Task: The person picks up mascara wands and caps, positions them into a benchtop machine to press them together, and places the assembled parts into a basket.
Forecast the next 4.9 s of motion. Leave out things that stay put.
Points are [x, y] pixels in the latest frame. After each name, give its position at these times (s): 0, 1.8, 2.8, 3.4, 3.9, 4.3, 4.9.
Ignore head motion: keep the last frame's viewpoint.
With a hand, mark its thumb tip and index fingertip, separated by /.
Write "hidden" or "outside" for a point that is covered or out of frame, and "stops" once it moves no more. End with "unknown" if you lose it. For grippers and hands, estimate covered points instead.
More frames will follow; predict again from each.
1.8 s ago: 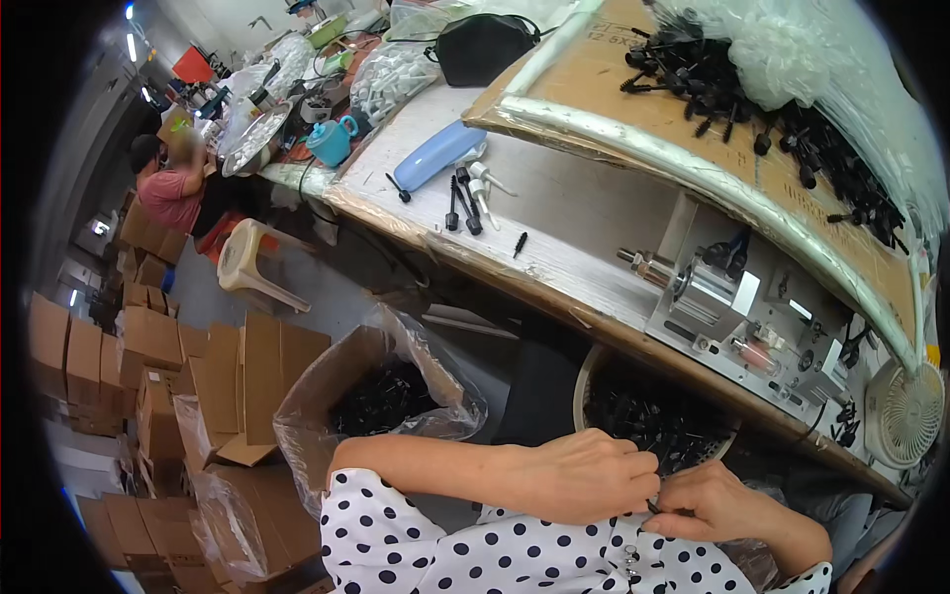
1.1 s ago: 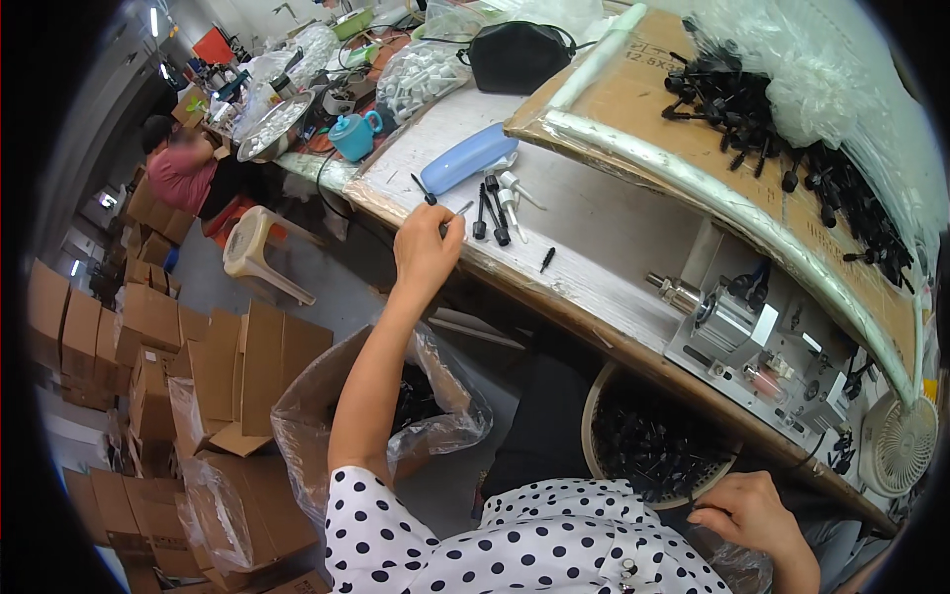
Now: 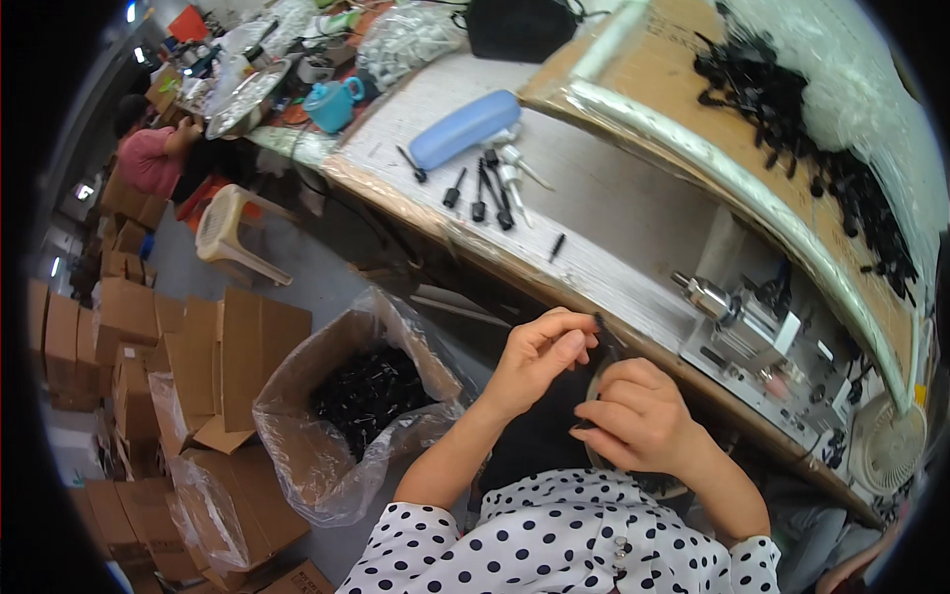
black mascara wand: [606, 336] [694, 427] hidden hidden hidden hidden hidden
small black brush tip: [557, 247] [557, 247] [557, 247] [557, 247] [561, 239] [579, 242] [730, 422]
left hand: [582, 340]/[594, 324] [682, 452]/[689, 432] [619, 412]/[621, 405] [491, 211]/[478, 201] [527, 234]/[519, 229] [554, 242]/[552, 232] [700, 412]/[702, 395]
right hand: [576, 433]/[586, 411] [724, 446]/[716, 431] [660, 486]/[658, 481] [663, 480]/[661, 473] [672, 479]/[672, 472] [675, 483]/[680, 467] [706, 459]/[720, 447]

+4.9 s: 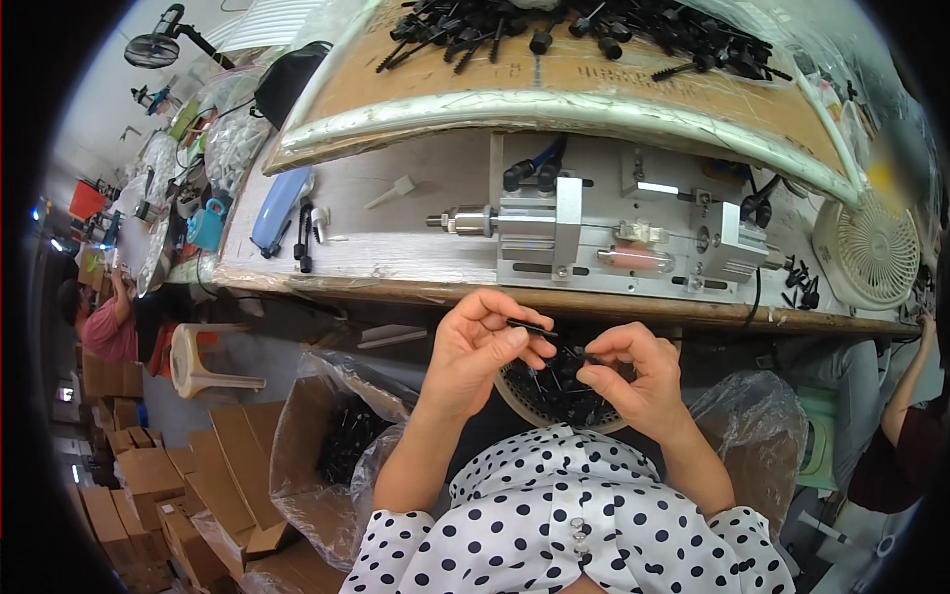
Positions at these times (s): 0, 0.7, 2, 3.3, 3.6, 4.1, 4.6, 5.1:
short black wand cap: hidden hidden hidden hidden [355, 252] [362, 260] [370, 269] hidden
black mascara wand: hidden hidden hidden [754, 310] [488, 326] [338, 244] hidden hidden
black mascara wand: hidden hidden hidden hidden hidden hidden [673, 48] [714, 49]
left hand: [517, 330]/[517, 312] [564, 365]/[571, 335] [316, 254]/[319, 237] [352, 249]/[348, 241] [365, 246]/[356, 239] [384, 269]/[374, 261] [379, 271]/[368, 262] [393, 210]/[393, 200]
right hand: [576, 373]/[587, 355] [574, 376]/[586, 345] [804, 326]/[810, 318] [739, 350]/[753, 328] [516, 368]/[495, 343] [344, 249]/[344, 242] [425, 235]/[401, 226] [719, 81]/[706, 62]

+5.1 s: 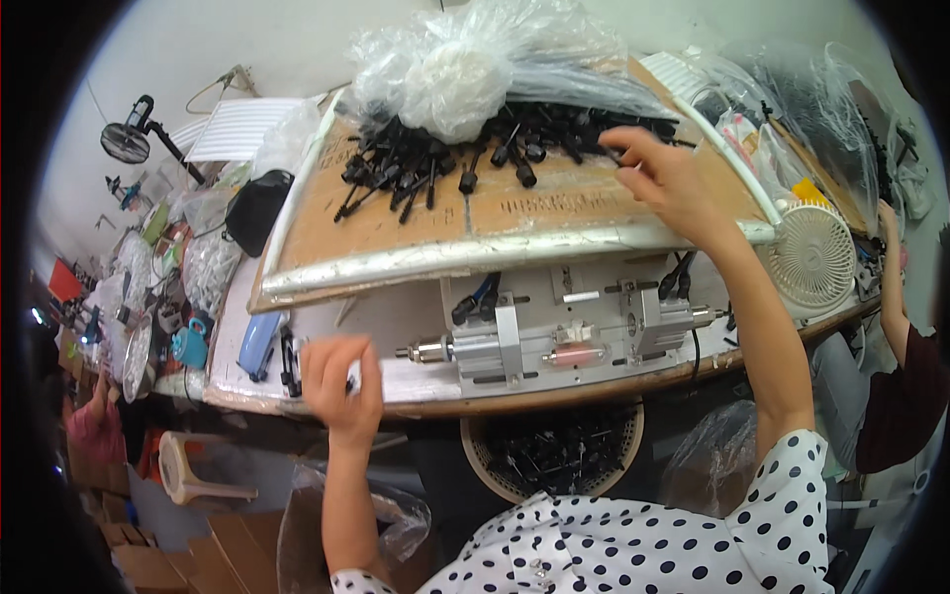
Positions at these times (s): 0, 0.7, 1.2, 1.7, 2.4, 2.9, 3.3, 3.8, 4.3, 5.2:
black mascara wand: [615, 154] [577, 325] [578, 340] hidden hidden hidden hidden hidden hidden hidden
black mascara wand: hidden [515, 196] [542, 328] [570, 321] [547, 433] hidden hidden hidden hidden hidden
left hand: [367, 346]/[366, 340] [503, 197]/[502, 195] [540, 382]/[533, 360] [586, 379]/[585, 359] [539, 468]/[546, 458] [549, 493]/[550, 457] [462, 421]/[451, 401] [478, 478]/[457, 466] [429, 412]/[426, 390] [444, 396]/[449, 387]
right hand: [625, 178]/[613, 162] [576, 388]/[560, 361] [579, 400]/[573, 382] [558, 504]/[561, 494] [641, 479]/[639, 471] [613, 462]/[617, 449] [624, 437]/[621, 421] [634, 397]/[634, 392] [692, 368]/[689, 358] [702, 356]/[698, 346]

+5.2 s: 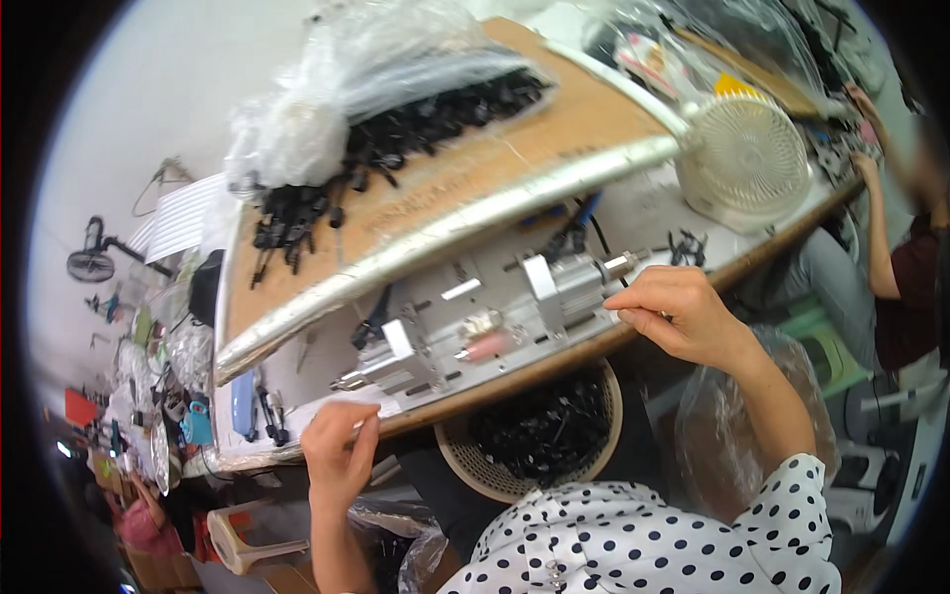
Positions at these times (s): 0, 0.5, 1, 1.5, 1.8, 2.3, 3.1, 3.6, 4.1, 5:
knotted clear plastic bag: [334, 104] [327, 104] [309, 87] [324, 94] [319, 104] [283, 150] stops
black mascara wand: hidden hidden hidden hidden hidden hidden [287, 151] [330, 276] [487, 337] hidden
black mascara wand: hidden hidden hidden hidden hidden hidden hidden hidden [341, 193] [496, 342]
left hand: [371, 417]/[370, 407] [318, 193]/[317, 169] [311, 130]/[297, 116] [336, 124]/[321, 126] [348, 152]/[331, 142] [351, 196]/[347, 178] [298, 161]/[296, 162] [340, 313]/[325, 286] [522, 387]/[503, 362] [375, 315]/[361, 303]
right hand: [620, 313]/[611, 302] [416, 143]/[410, 135] [402, 90]/[405, 75] [389, 120]/[408, 111] [394, 149]/[411, 134] [443, 171]/[447, 151] [511, 373]/[498, 360] [508, 392]/[497, 377] [377, 212]/[370, 206] [526, 405]/[517, 381]

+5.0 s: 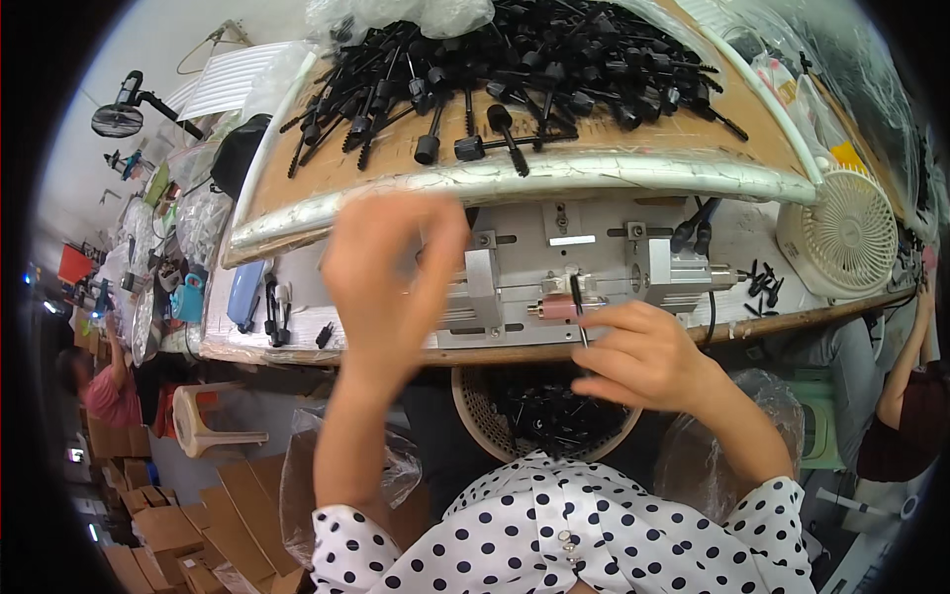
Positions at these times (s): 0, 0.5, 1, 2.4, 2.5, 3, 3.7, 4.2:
black mascara wand: [579, 309] [569, 277] hidden hidden hidden hidden hidden hidden
black mascara wand: [502, 144] [502, 144] [473, 135] [568, 296] hidden hidden hidden hidden
black mascara wand: hidden hidden hidden [473, 142] [491, 266] [570, 269] [542, 333] [542, 333]
black mascara wand: hidden hidden hidden hidden hidden [526, 92] [580, 312] [566, 276]
black mascara wand: hidden hidden hidden hidden hidden [510, 120] [521, 145] [401, 146]
left hand: [466, 237]/[454, 217] [390, 187]/[389, 166] [581, 349]/[576, 316] [454, 217]/[460, 197] [503, 333]/[499, 311] [587, 337]/[583, 310] [472, 144]/[475, 131] [377, 146]/[398, 144]
right hand: [586, 385]/[591, 360] [567, 357]/[574, 335] [500, 131]/[482, 117] [570, 363]/[562, 343] [577, 380]/[579, 351] [554, 82]/[549, 77] [583, 386]/[582, 344] [567, 350]/[570, 322]

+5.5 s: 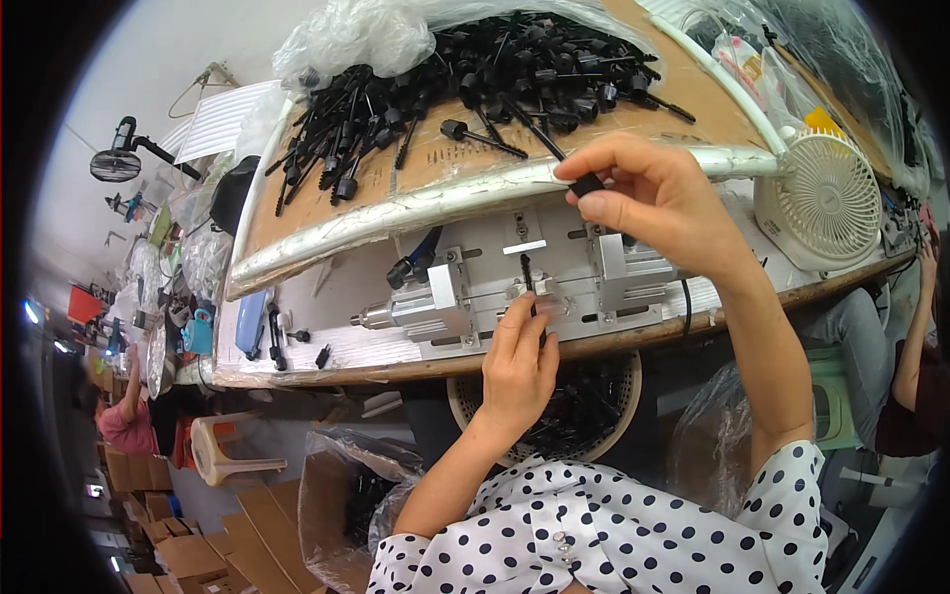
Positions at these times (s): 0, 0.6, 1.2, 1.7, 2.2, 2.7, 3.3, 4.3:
black mascara wand: [528, 281] [552, 318] hidden hidden hidden hidden hidden hidden
black mascara wand: [561, 154] [600, 292] [533, 283] hidden hidden hidden hidden hidden
black mascara wand: [478, 138] [478, 138] [468, 132] [535, 302] [528, 273] hidden hidden hidden
black mascara wand: hidden hidden hidden hidden [505, 105] [537, 300] [534, 277] hidden
black mascara wand: hidden hidden hidden hidden hidden hidden [360, 153] [531, 272]
black mascara wand: hidden hidden hidden hidden hidden [516, 109] [516, 109] [520, 154]
left hand: [548, 335]/[544, 315] [565, 376]/[554, 359] [448, 144]/[454, 127] [561, 359]/[550, 332] [556, 339]/[550, 313] [437, 307]/[423, 299] [342, 174]/[345, 164] [554, 338]/[547, 304]
right hand: [582, 208]/[560, 176] [613, 361]/[616, 310] [542, 338]/[545, 330] [479, 124]/[490, 116] [512, 148]/[485, 112] [558, 383]/[543, 349] [541, 361]/[534, 338] [534, 192]/[511, 154]

